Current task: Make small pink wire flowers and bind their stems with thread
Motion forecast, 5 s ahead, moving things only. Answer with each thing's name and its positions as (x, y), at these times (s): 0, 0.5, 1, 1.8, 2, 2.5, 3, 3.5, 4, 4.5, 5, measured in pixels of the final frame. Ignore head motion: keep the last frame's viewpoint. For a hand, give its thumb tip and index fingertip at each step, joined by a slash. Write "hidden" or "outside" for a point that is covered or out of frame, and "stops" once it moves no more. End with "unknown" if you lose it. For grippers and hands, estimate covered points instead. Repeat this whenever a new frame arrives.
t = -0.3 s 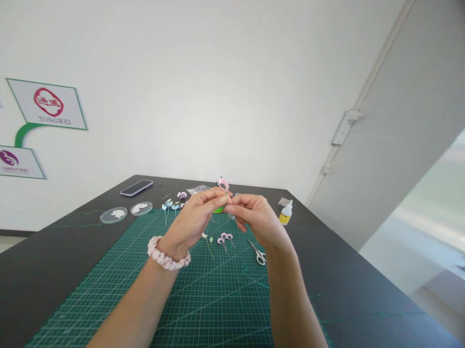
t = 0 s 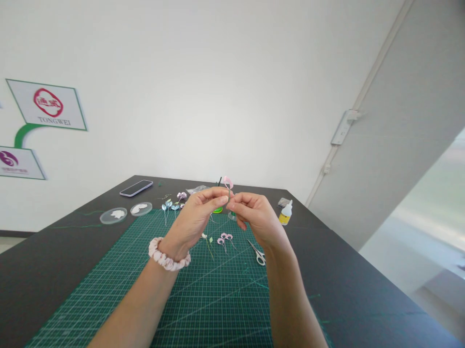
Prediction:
left hand: (231, 198)/(232, 198) (231, 196)/(227, 201) (230, 199)/(225, 205) (233, 200)/(225, 208) (232, 200)/(227, 208) (231, 200)/(227, 208) (231, 201)/(228, 208) (232, 199)/(227, 208) (231, 199)/(229, 206) (230, 198)/(229, 208) (229, 198)/(231, 205)

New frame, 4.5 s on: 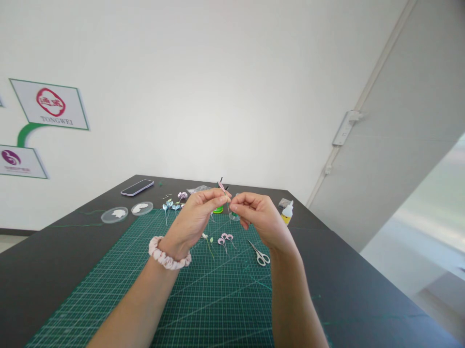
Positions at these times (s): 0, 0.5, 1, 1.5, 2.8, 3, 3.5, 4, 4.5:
left hand: (231, 197)/(229, 207) (230, 197)/(232, 204) (230, 197)/(232, 206) (231, 197)/(232, 205) (231, 196)/(233, 197) (232, 197)/(228, 199) (229, 196)/(226, 201) stops

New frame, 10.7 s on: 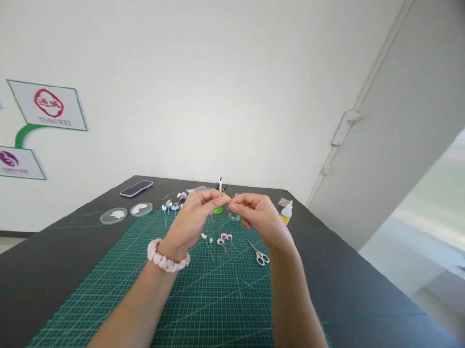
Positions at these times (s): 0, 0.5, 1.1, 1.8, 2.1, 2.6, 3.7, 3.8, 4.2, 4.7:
right hand: (228, 205)/(229, 211) (228, 204)/(229, 211) (227, 204)/(227, 211) (225, 202)/(229, 210) (220, 199)/(225, 209) (223, 202)/(225, 208) (227, 203)/(227, 211) stops

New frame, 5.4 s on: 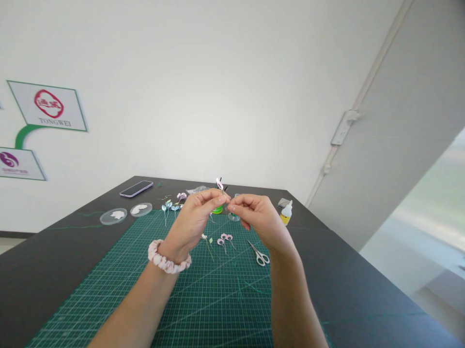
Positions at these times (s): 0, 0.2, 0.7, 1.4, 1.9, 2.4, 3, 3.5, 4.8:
left hand: (229, 197)/(228, 209) (229, 197)/(228, 209) (228, 196)/(230, 208) (227, 196)/(229, 208) (228, 196)/(230, 208) (228, 197)/(232, 206) (229, 196)/(225, 198) (228, 196)/(225, 200) (229, 200)/(226, 207)

